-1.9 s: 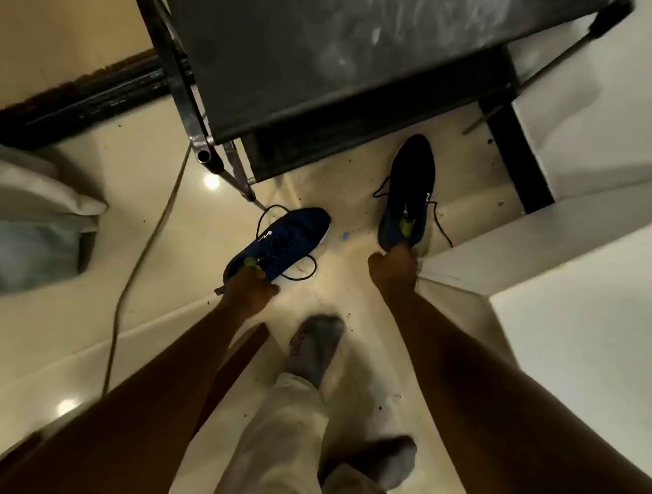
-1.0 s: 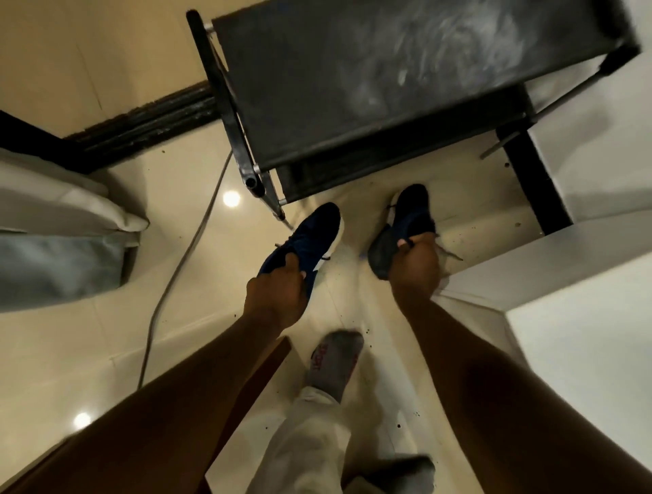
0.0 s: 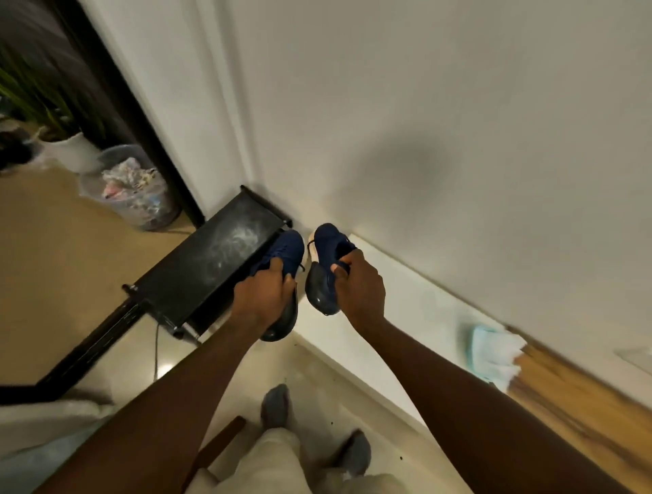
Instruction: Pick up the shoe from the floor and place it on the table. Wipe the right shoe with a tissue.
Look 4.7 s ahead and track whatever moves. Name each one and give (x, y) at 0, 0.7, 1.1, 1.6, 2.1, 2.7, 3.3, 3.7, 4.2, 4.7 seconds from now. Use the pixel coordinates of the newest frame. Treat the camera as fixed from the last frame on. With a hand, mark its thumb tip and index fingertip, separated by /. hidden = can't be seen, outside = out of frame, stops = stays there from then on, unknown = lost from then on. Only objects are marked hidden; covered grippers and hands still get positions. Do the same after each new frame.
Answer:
navy blue sneaker: (281, 275) (382, 275) (369, 299) (373, 303) (372, 304) (372, 314) stops
navy blue sneaker: (328, 267) (455, 327) (437, 333) (434, 333) (424, 340) (409, 366) (407, 383) (415, 354) stops
left hand: (289, 271)/(279, 269) (370, 300)/(377, 292) (363, 323)/(370, 310) (378, 322)/(379, 321) (381, 319)/(375, 330) (375, 363)/(370, 360) (394, 384)/(399, 386) (409, 346)/(414, 347) (416, 340)/(417, 340) (432, 342)/(435, 354)
right hand: (337, 266)/(343, 264) (457, 333)/(466, 334) (417, 354)/(426, 351) (408, 353)/(416, 357) (402, 351)/(408, 348) (393, 376)/(412, 364) (421, 392)/(421, 383) (419, 360)/(416, 351) (420, 350)/(422, 351) (434, 340)/(431, 344)

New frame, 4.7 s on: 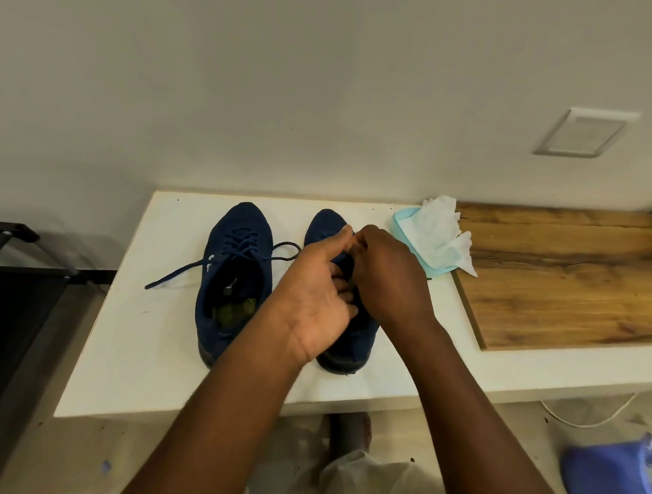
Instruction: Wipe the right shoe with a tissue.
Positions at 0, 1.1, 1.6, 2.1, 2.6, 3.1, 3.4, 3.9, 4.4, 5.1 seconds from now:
navy blue sneaker: (341, 285) (340, 282) (376, 295) (355, 296) (359, 301) (347, 298) (334, 298) (335, 296) (330, 306) (328, 313)
white tissue: hidden hidden hidden (460, 251) (462, 251) (444, 242) (379, 270) (378, 257) (370, 263) (362, 276)
left hand: (355, 231)/(373, 256) (365, 264)/(379, 272) (353, 258)/(352, 274) (328, 248)/(329, 260) (330, 250)/(331, 261) (317, 244)/(318, 253) (324, 228)/(323, 241) (341, 265)/(316, 234) (325, 275)/(334, 260) (344, 281)/(336, 263)
right hand: (358, 237)/(357, 251) (353, 296)/(352, 256) (437, 251)/(436, 246) (483, 235)/(476, 221) (479, 238)/(481, 247) (454, 231)/(452, 225) (373, 275)/(369, 261) (372, 276)/(377, 250) (363, 283)/(373, 253) (361, 302)/(360, 268)

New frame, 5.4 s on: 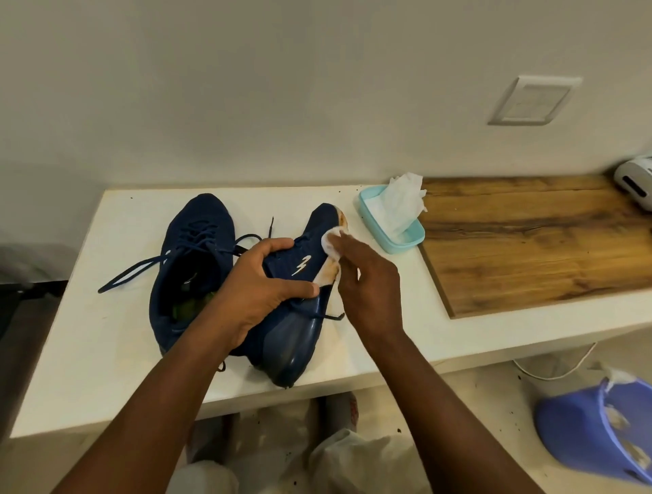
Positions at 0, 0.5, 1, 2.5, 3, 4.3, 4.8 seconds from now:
navy blue sneaker: (295, 297) (298, 290) (295, 299) (269, 325) (265, 325) (270, 320) (282, 324)
white tissue: (332, 241) (317, 270) (328, 266) (323, 273) (311, 249) (339, 267) (345, 255)
left hand: (320, 288)/(296, 242) (315, 271)/(292, 232) (315, 291)/(301, 246) (305, 306)/(304, 273) (305, 309)/(298, 273) (318, 310)/(316, 278) (332, 312)/(327, 261)
right hand: (341, 258)/(336, 233) (323, 280)/(316, 269) (344, 265)/(334, 256) (325, 258)/(320, 249) (315, 240)/(309, 236) (322, 262)/(318, 256) (347, 250)/(339, 247)

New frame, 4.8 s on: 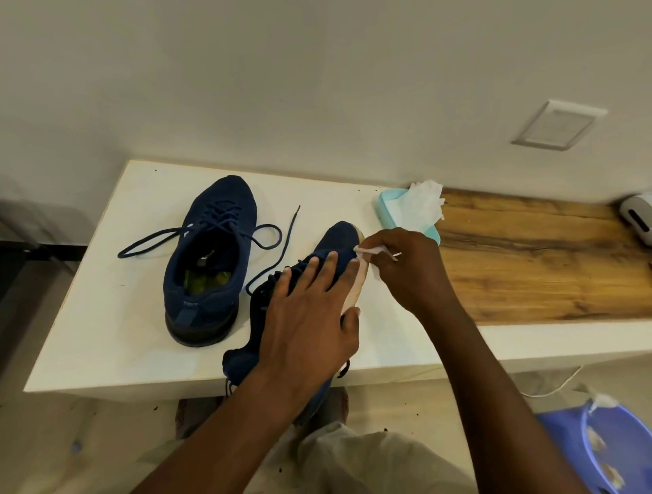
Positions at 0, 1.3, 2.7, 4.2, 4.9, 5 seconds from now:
white tissue: (369, 252) (359, 231) (353, 225) (337, 214) (341, 215) (347, 225)
left hand: (354, 305)/(353, 255) (350, 306)/(346, 252) (342, 300)/(335, 248) stops
right hand: (372, 247)/(364, 243) (368, 232)/(354, 227) (360, 224)/(342, 224) (351, 217)/(332, 219) (351, 218)/(334, 220) (356, 225)/(338, 224)

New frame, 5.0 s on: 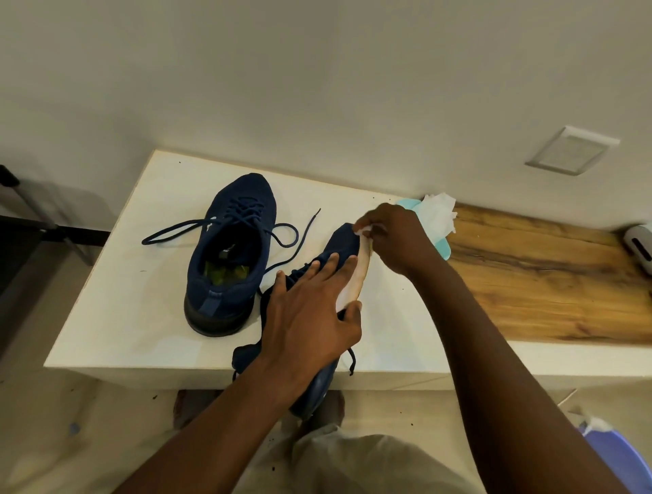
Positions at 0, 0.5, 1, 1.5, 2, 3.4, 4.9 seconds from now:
white tissue: (364, 230) (367, 234) (368, 262) (354, 284) (344, 275) (349, 221) (389, 310)
left hand: (355, 300)/(350, 248) (358, 301)/(350, 248) (353, 297)/(344, 244) (355, 297)/(333, 242) (361, 335)/(328, 245) (355, 321)/(346, 244) (379, 328)/(367, 263)
right hand: (373, 230)/(356, 229) (365, 227)/(361, 224) (363, 258)/(358, 249) (360, 286)/(348, 273) (354, 282)/(345, 269) (360, 220)/(351, 219) (393, 311)/(385, 300)

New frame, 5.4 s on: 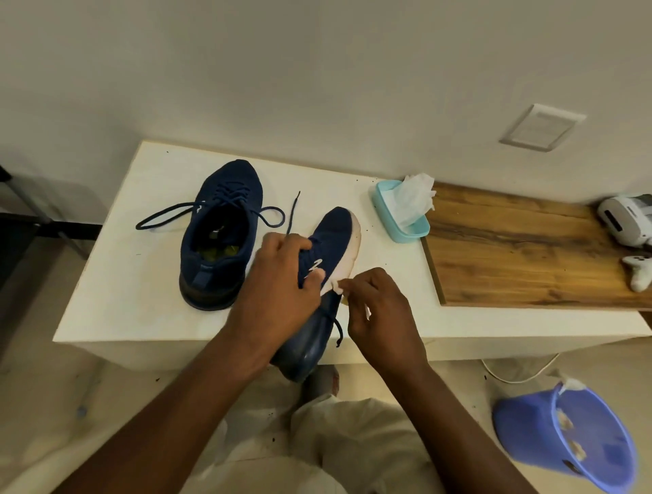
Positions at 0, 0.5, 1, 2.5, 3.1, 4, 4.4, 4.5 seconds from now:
navy blue sneaker: (314, 290) (296, 292) (323, 293) (315, 288) (313, 287) (323, 288) (324, 294) (324, 294)
white tissue: (340, 287) (318, 265) (341, 257) (363, 254) (354, 237) (346, 249) (351, 239) (345, 242)
left hand: (323, 270)/(311, 241) (290, 271)/(284, 280) (325, 277)/(308, 254) (349, 307)/(355, 275) (351, 298)/(337, 255) (343, 281)/(327, 277) (346, 242)/(351, 265) (338, 239)/(344, 264)
right hand: (347, 301)/(337, 287) (328, 282)/(321, 262) (355, 268)/(344, 255) (365, 255)/(358, 249) (357, 238)/(350, 233) (357, 257)/(345, 249) (364, 242)/(351, 236) (357, 244)/(345, 239)

